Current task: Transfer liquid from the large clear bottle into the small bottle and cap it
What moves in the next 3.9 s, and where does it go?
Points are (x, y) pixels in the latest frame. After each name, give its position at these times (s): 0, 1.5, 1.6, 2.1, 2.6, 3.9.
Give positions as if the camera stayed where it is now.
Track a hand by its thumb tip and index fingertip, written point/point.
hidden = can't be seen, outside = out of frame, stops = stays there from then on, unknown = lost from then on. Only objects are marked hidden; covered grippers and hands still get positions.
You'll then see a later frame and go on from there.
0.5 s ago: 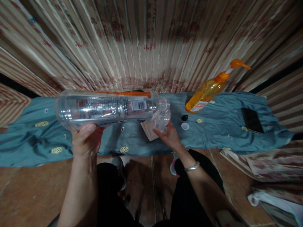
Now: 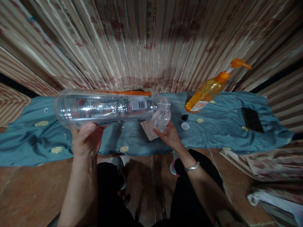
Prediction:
left hand: (102, 120)/(65, 84) (99, 120)/(78, 94) (99, 120)/(79, 94) (98, 120)/(70, 90) (98, 120)/(70, 90) (98, 121)/(65, 88)

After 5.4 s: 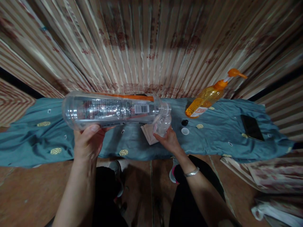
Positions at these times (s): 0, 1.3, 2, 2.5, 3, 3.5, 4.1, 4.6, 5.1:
left hand: (104, 122)/(85, 97) (103, 122)/(84, 97) (102, 123)/(82, 96) (103, 123)/(79, 94) (103, 123)/(87, 99) (105, 122)/(78, 92) (105, 123)/(75, 91) stops

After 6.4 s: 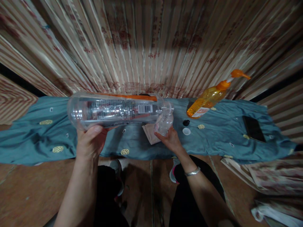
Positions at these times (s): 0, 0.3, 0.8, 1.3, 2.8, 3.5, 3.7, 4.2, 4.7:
left hand: (105, 124)/(68, 87) (106, 124)/(68, 87) (108, 123)/(70, 85) (106, 123)/(71, 87) (106, 124)/(73, 86) (107, 124)/(75, 87) (106, 124)/(76, 88) (106, 124)/(72, 86) (110, 123)/(73, 84)

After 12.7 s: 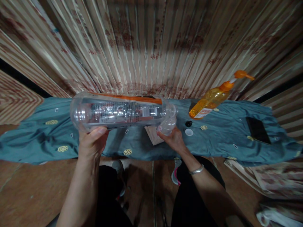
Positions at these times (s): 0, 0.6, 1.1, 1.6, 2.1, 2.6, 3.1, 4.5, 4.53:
left hand: (110, 125)/(80, 87) (111, 124)/(79, 88) (110, 125)/(78, 90) (111, 124)/(80, 88) (111, 126)/(78, 90) (110, 126)/(77, 93) (109, 128)/(76, 95) stops
right hand: (156, 132)/(163, 122) (156, 132)/(162, 122) (156, 132)/(162, 122) (155, 132)/(161, 122) (154, 134)/(163, 119) (157, 132)/(168, 114) (160, 131)/(170, 111) (155, 131)/(163, 116) (155, 131)/(163, 115)

